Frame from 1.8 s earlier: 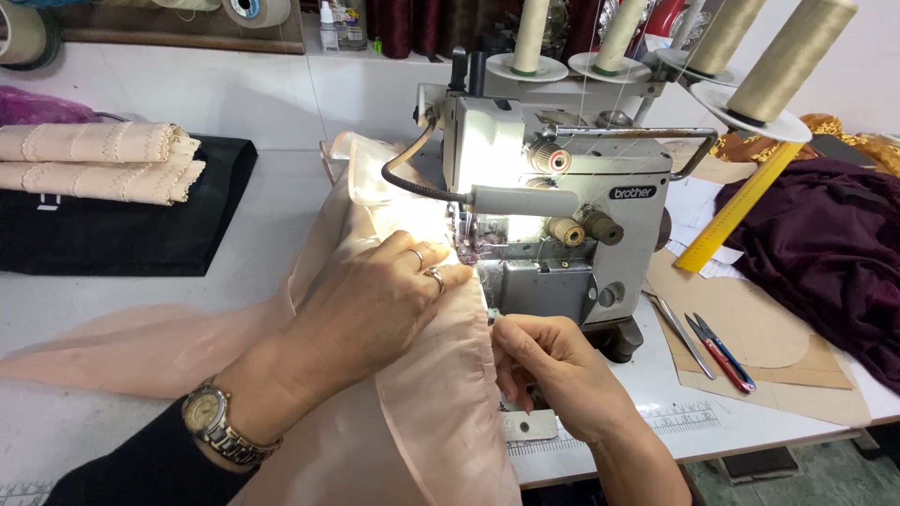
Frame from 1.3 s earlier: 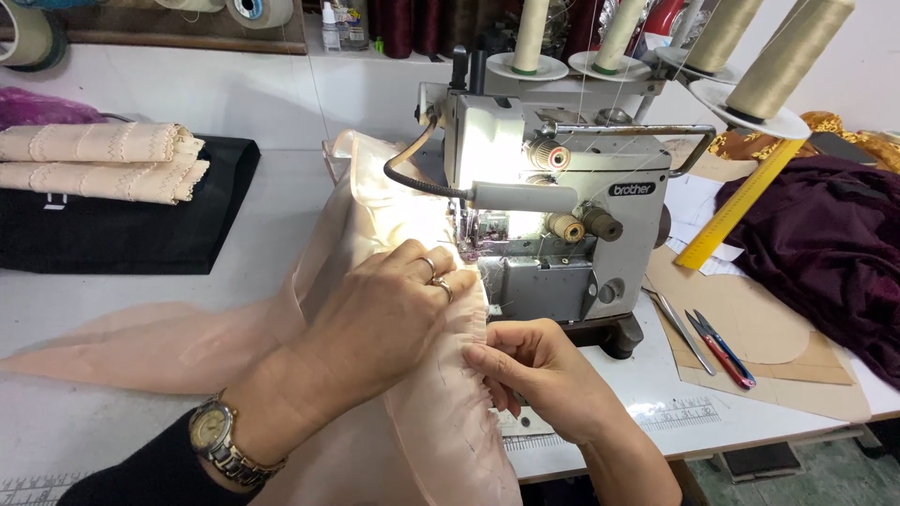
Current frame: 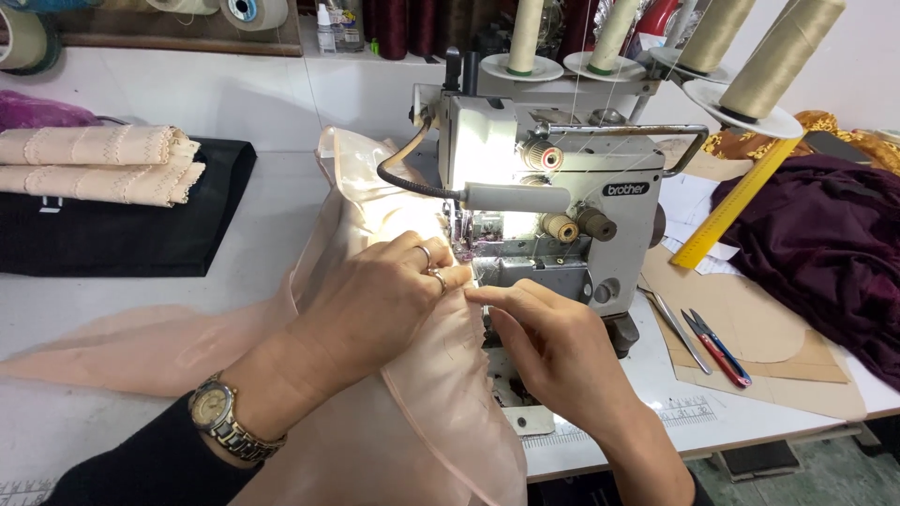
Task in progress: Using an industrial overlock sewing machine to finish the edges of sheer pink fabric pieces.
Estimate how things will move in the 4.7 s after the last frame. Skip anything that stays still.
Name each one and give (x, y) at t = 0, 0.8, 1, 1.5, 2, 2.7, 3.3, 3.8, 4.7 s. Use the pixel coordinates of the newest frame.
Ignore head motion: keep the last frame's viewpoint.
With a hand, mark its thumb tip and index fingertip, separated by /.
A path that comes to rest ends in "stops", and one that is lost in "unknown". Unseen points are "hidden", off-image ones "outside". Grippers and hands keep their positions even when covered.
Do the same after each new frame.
sheer pink ruffled fabric piece: (415, 387) (414, 389) (413, 389) (406, 375) (415, 396) (402, 375) stops
left hand: (441, 286)/(462, 277) (433, 300)/(460, 291) (430, 296)/(463, 288) (446, 279)/(455, 279) (457, 305)/(464, 282) (444, 291)/(460, 278) (434, 285)/(458, 283) (435, 277)/(436, 289) (457, 289)/(448, 287)
right hand: (500, 316)/(467, 298) (502, 313)/(473, 292) (502, 312)/(473, 294) (503, 297)/(486, 280) (481, 334)/(484, 311) (477, 327)/(459, 289) (492, 319)/(462, 294) (487, 320)/(462, 285) (488, 318)/(459, 308)

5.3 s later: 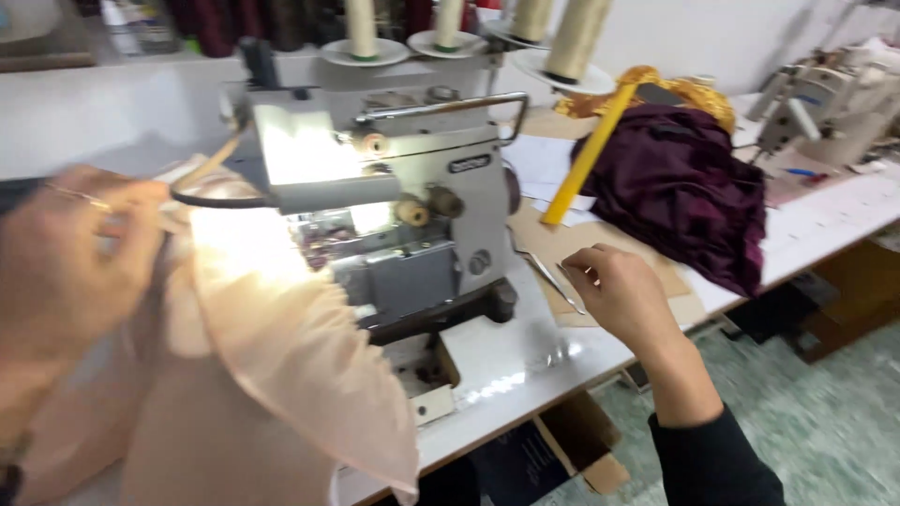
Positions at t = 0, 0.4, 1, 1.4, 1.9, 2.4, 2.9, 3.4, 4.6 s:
sheer pink ruffled fabric piece: (253, 372) (253, 372) (257, 374) (264, 372) (269, 375) (277, 372) (279, 372) (258, 372) (310, 428)
sheer pink ruffled fabric piece: (98, 401) (108, 401) (48, 441) (60, 443) (56, 448) (72, 440) (50, 445) hidden outside
red and blue thread snips: (567, 282) (573, 277) (388, 251) (255, 256) (260, 249) (233, 242) (249, 244) (595, 274) (586, 296)
left hand: (146, 206)/(167, 191) (203, 217)/(215, 169) (178, 240)/(106, 263) (184, 246)/(179, 270) (180, 248)/(188, 266) (187, 263)/(195, 279) (166, 247)/(171, 258) unknown
right hand: (566, 268)/(566, 269) (578, 289)/(580, 276) (423, 280)/(397, 256) (288, 270)/(303, 229) (302, 271)/(306, 228) (274, 251)/(287, 229) (280, 258)/(299, 232) (579, 276)/(598, 269) (321, 367)/(323, 358)

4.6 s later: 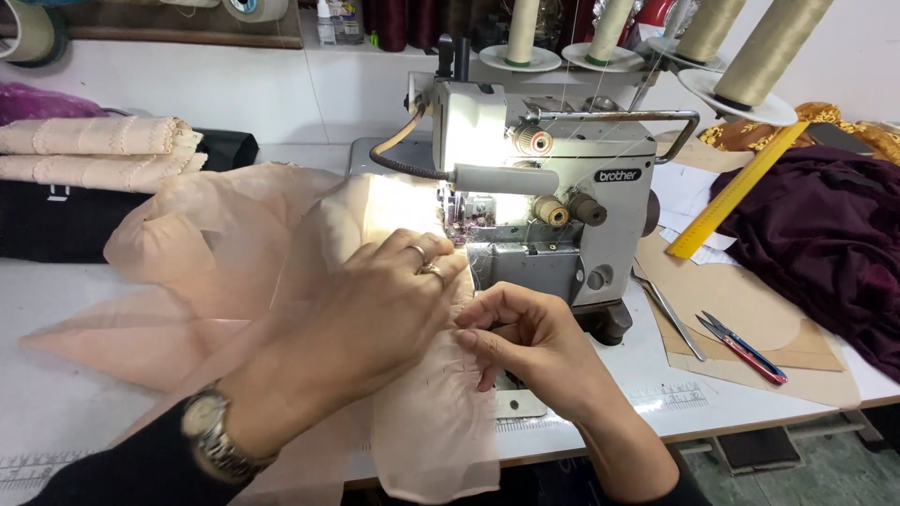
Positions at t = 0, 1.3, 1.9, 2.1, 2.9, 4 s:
sheer pink ruffled fabric piece: (408, 394) (405, 375) (406, 373) (406, 373) (411, 368) (416, 360)
left hand: (457, 288)/(458, 274) (449, 283)/(466, 250) (447, 284)/(466, 251) (446, 283)/(465, 253) (452, 270)/(459, 254) (456, 276)/(463, 257)
right hand: (458, 338)/(459, 331) (492, 285)/(461, 271) (493, 281)/(465, 267) (493, 282)/(463, 266) (496, 281)/(462, 260) (495, 284)/(461, 280)

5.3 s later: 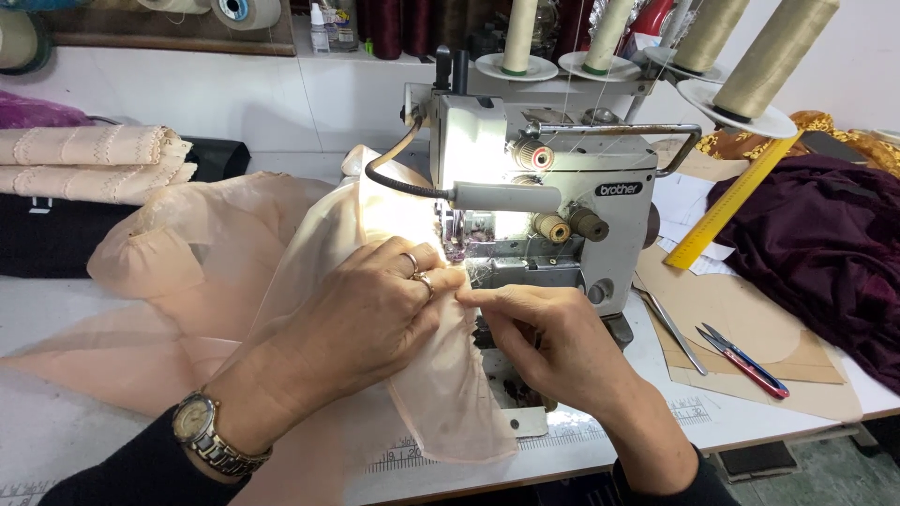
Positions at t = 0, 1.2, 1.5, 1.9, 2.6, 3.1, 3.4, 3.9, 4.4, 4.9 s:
sheer pink ruffled fabric piece: (415, 377) (418, 377) (417, 374) (412, 360) (416, 358) (418, 364) (419, 368) (407, 357) (413, 389) (412, 371)
left hand: (438, 300)/(458, 287) (444, 307)/(461, 281) (440, 300)/(461, 274) (430, 293)/(461, 275) (448, 293)/(446, 288) (439, 297)/(457, 287) (432, 302)/(452, 290) (422, 290)/(456, 274) (453, 308)/(454, 293) (440, 301)/(455, 287)
right hand: (491, 312)/(457, 303) (494, 311)/(458, 301) (492, 305)/(457, 295) (496, 296)/(460, 273) (493, 310)/(456, 301) (490, 303)/(458, 291) (489, 305)/(458, 290) (499, 301)/(467, 273) (493, 317)/(460, 305) (492, 308)/(460, 299)

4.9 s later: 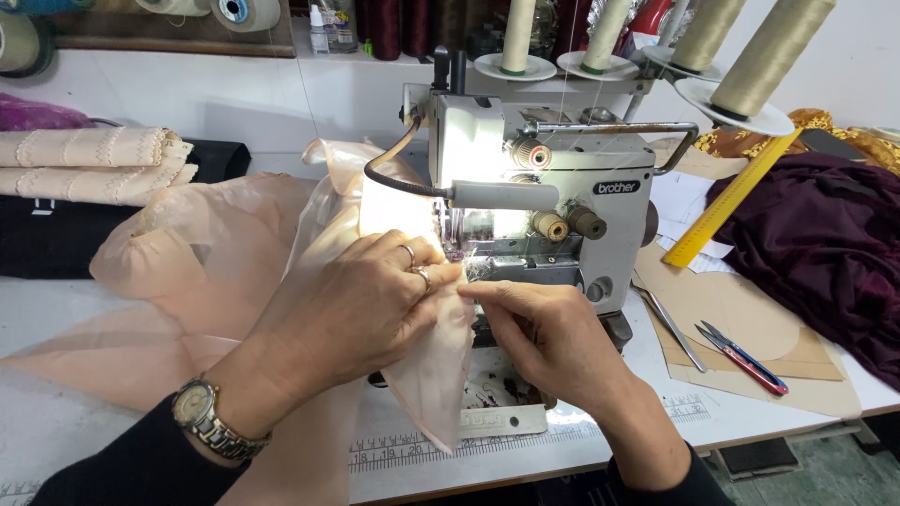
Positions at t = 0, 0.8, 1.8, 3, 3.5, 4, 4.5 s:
sheer pink ruffled fabric piece: (411, 368) (421, 370) (409, 364) (353, 232) (351, 243) (352, 232) (352, 234)
left hand: (438, 298)/(453, 285) (442, 303)/(450, 289) (430, 295)/(456, 282) (459, 334)/(467, 290) (451, 310)/(430, 307) (465, 298)/(450, 289) (460, 288)/(430, 301)
right hand: (489, 306)/(457, 296) (476, 333)/(500, 327) (493, 311)/(460, 293) (493, 300)/(457, 275) (481, 320)/(459, 268) (480, 319)/(460, 308) (480, 313)/(457, 301)

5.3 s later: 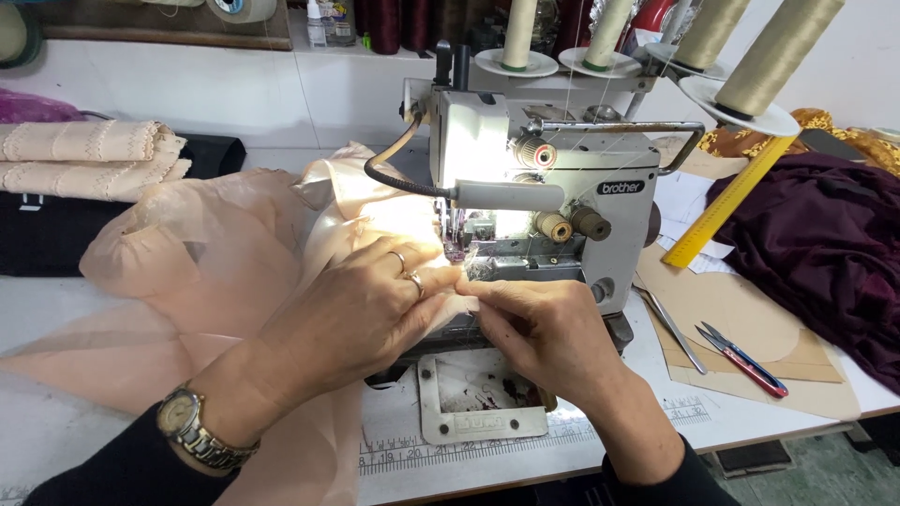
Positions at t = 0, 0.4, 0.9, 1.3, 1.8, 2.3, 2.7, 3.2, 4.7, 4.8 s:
sheer pink ruffled fabric piece: (349, 236) (341, 238) (339, 244) (342, 245) (341, 242) (332, 244) (329, 245) (320, 241) (318, 384) (317, 385)
left hand: (452, 302)/(455, 278) (447, 295)/(456, 283) (463, 313)/(454, 305) (448, 318)/(447, 314) (455, 303)/(443, 298) (454, 290)/(433, 298) (436, 314)/(464, 286) (440, 297)/(450, 285) (415, 274)/(394, 290) (415, 272)/(378, 290)
right hand: (480, 307)/(459, 287) (482, 305)/(459, 282) (480, 302)/(452, 275) (506, 324)/(461, 303) (502, 321)/(464, 308) (496, 304)/(463, 299) (493, 296)/(460, 290) (490, 289)/(460, 281) (497, 307)/(465, 290) (496, 307)/(465, 290)

